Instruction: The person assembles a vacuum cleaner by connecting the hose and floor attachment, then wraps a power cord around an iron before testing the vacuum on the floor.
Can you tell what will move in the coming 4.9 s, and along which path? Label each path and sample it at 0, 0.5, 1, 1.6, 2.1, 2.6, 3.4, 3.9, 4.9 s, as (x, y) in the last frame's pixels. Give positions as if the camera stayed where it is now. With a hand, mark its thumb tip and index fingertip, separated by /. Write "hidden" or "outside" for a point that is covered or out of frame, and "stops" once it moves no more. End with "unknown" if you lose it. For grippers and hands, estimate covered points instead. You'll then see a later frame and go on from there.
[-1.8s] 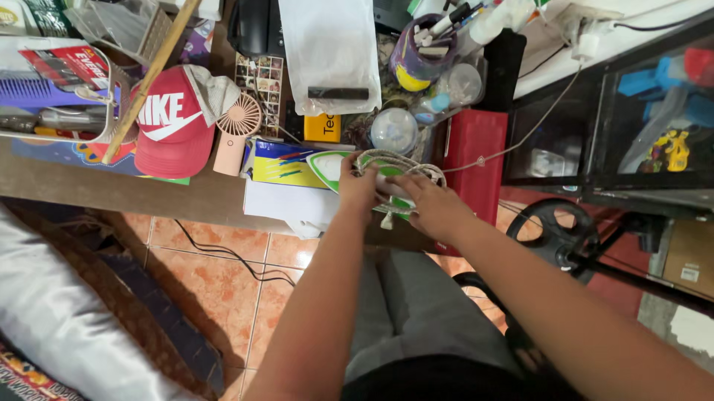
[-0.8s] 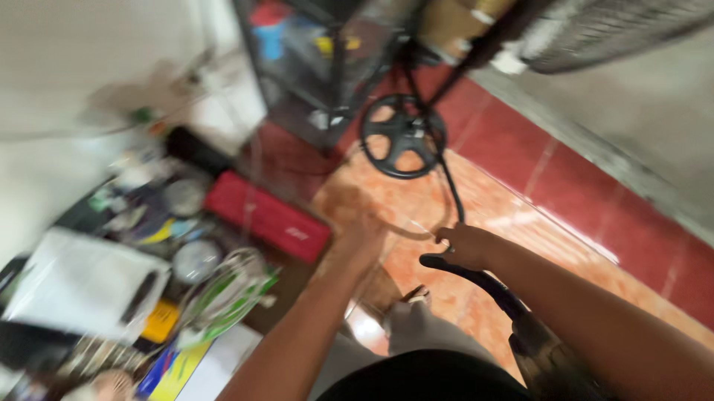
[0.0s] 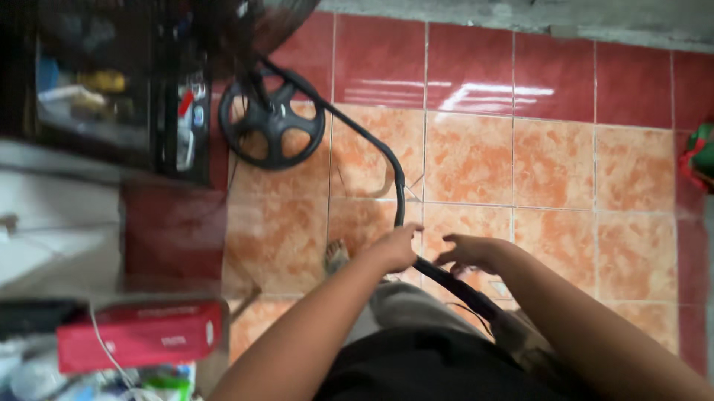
vacuum cleaner with black hose and wand: (424, 265) (425, 239) (458, 202) (482, 158) (482, 155) (460, 136) (416, 89) (444, 4) outside
left hand: (411, 258)/(420, 232) (405, 251)/(423, 217) (427, 212)/(426, 192) (437, 172)/(448, 138) (465, 152)/(469, 134) (406, 143)/(417, 119) (385, 131)/(376, 101) (388, 81)/(377, 67) outside
right hand: (435, 262)/(445, 238) (433, 254)/(433, 246) (499, 228)/(480, 212) (502, 186)/(475, 160) (464, 182)/(480, 137) (496, 153)/(476, 141) (451, 81)/(439, 83) outside outside

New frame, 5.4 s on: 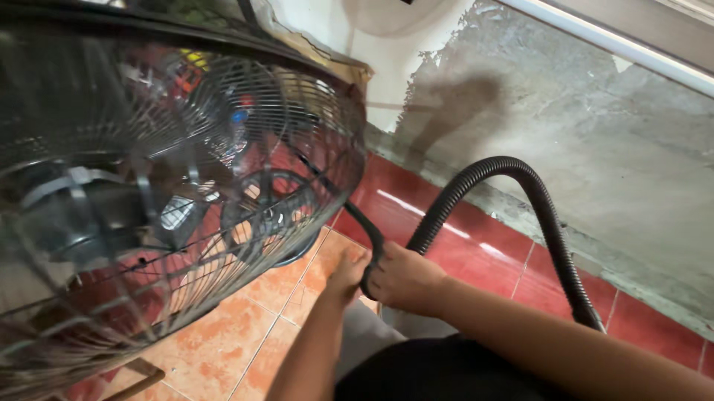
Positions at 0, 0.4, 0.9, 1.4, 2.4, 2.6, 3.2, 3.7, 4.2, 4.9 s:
vacuum cleaner with black hose and wand: (377, 262) (385, 262) (421, 223) (453, 208) (430, 225) (452, 275) outside outside outside outside
left hand: (368, 257)/(376, 258) (380, 247)/(383, 235) (418, 208)/(408, 203) (430, 208)/(415, 192) (419, 228)/(419, 206) (439, 278)/(439, 257) outside outside outside outside
right hand: (385, 289)/(382, 283) (400, 282)/(401, 278) (409, 237)/(410, 245) (473, 243)/(477, 220) (450, 263)/(450, 240) (471, 320)/(474, 300) outside outside outside outside

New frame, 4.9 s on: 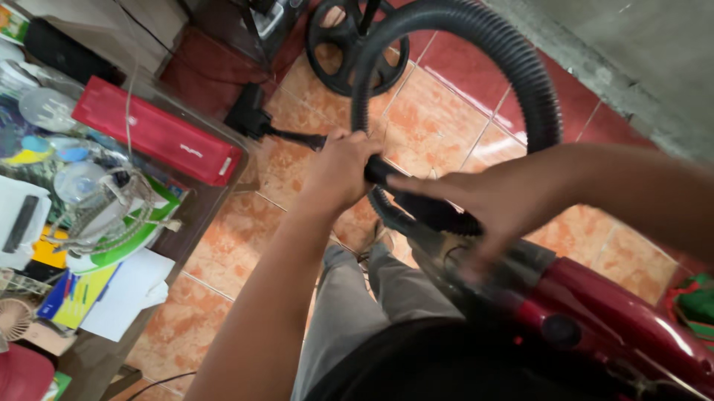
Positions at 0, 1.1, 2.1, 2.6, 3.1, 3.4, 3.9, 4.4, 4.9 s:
vacuum cleaner with black hose and wand: (382, 175) (385, 188) (377, 194) (357, 174) (350, 139) (360, 136) (253, 130) (262, 125) (279, 128)
left hand: (371, 173)/(378, 155) (370, 182)/(380, 164) (363, 190)/(368, 175) (352, 166)/(353, 154) (345, 143)/(351, 124) (352, 140)/(360, 125) (249, 124)/(268, 102) (253, 120)/(276, 113) (267, 123)/(288, 117)
right hand: (470, 289)/(390, 182) (590, 337)/(425, 293) (601, 349)/(484, 324) (369, 220)/(351, 153) (351, 170)/(356, 131) (370, 169)/(350, 119) (256, 155)/(254, 111) (263, 151)/(271, 116) (278, 155)/(291, 127)

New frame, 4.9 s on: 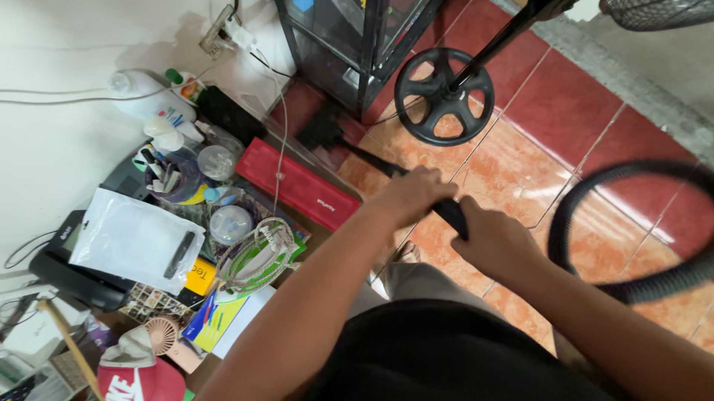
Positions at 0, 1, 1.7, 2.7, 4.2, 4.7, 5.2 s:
vacuum cleaner with black hose and wand: (448, 211) (467, 183) (427, 203) (580, 289) (656, 341) (496, 283) (426, 216)
left hand: (431, 202)/(451, 198) (437, 175)/(454, 165) (405, 195)/(416, 190) (551, 283)/(563, 275) (616, 337)/(632, 327) (468, 276)/(486, 274) (394, 204)/(415, 199)
right hand: (457, 240)/(466, 213) (484, 212)/(489, 197) (441, 233)/(448, 219) (608, 332)/(607, 320) (700, 390)/(690, 378) (516, 312)/(513, 289) (453, 253)/(472, 240)

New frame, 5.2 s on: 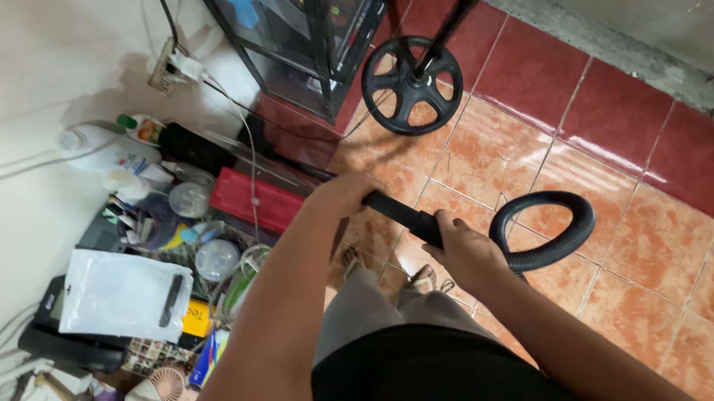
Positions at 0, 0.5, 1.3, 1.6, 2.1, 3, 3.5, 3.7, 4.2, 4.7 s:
vacuum cleaner with black hose and wand: (396, 212) (476, 214) (421, 185) (479, 211) (599, 277) (682, 322) (624, 282) (606, 286) (612, 305) (562, 334)
left hand: (364, 205)/(383, 196) (448, 205)/(471, 196) (400, 157)/(397, 161) (451, 195)/(464, 190) (556, 263)/(580, 252) (646, 327)/(648, 291) (581, 292)/(592, 254) (565, 294)/(572, 260) (574, 323)/(566, 301) (518, 344)/(519, 327)
right hand: (426, 245)/(445, 227) (521, 269)/(519, 244) (436, 226)/(456, 196) (506, 258)/(515, 227) (651, 344)/(659, 328) outside (695, 328)/(689, 314) (682, 333)/(693, 323) (691, 344)/(690, 330) (634, 377)/(636, 356)

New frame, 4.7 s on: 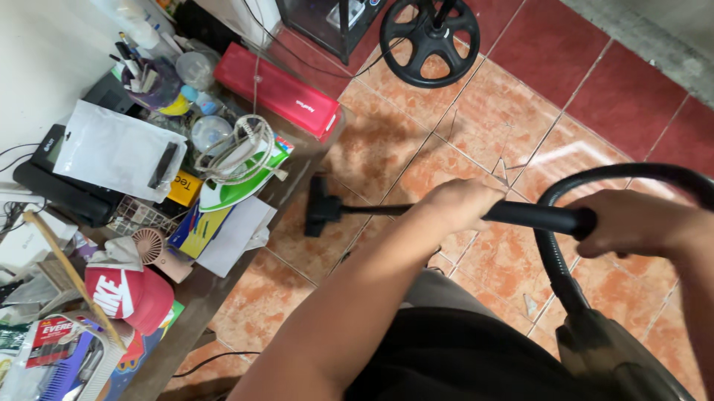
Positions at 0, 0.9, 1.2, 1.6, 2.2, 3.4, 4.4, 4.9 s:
vacuum cleaner with black hose and wand: (527, 215) (560, 268) (482, 261) (466, 265) (471, 260) (603, 176) (614, 151) (611, 157)
left hand: (484, 225)/(488, 210) (514, 275)/(525, 251) (448, 267)/(455, 248) (435, 274)/(438, 244) (436, 274)/(439, 260) (551, 198)/(569, 178) (576, 154)/(586, 142) (585, 138)/(582, 136)
right hand: (587, 250)/(592, 236) (625, 320)/(624, 299) (531, 300)/(523, 279) (524, 301)/(510, 280) (525, 290)/(514, 271) (685, 200)/(686, 183) (676, 187)/(665, 171) (646, 200)/(648, 184)

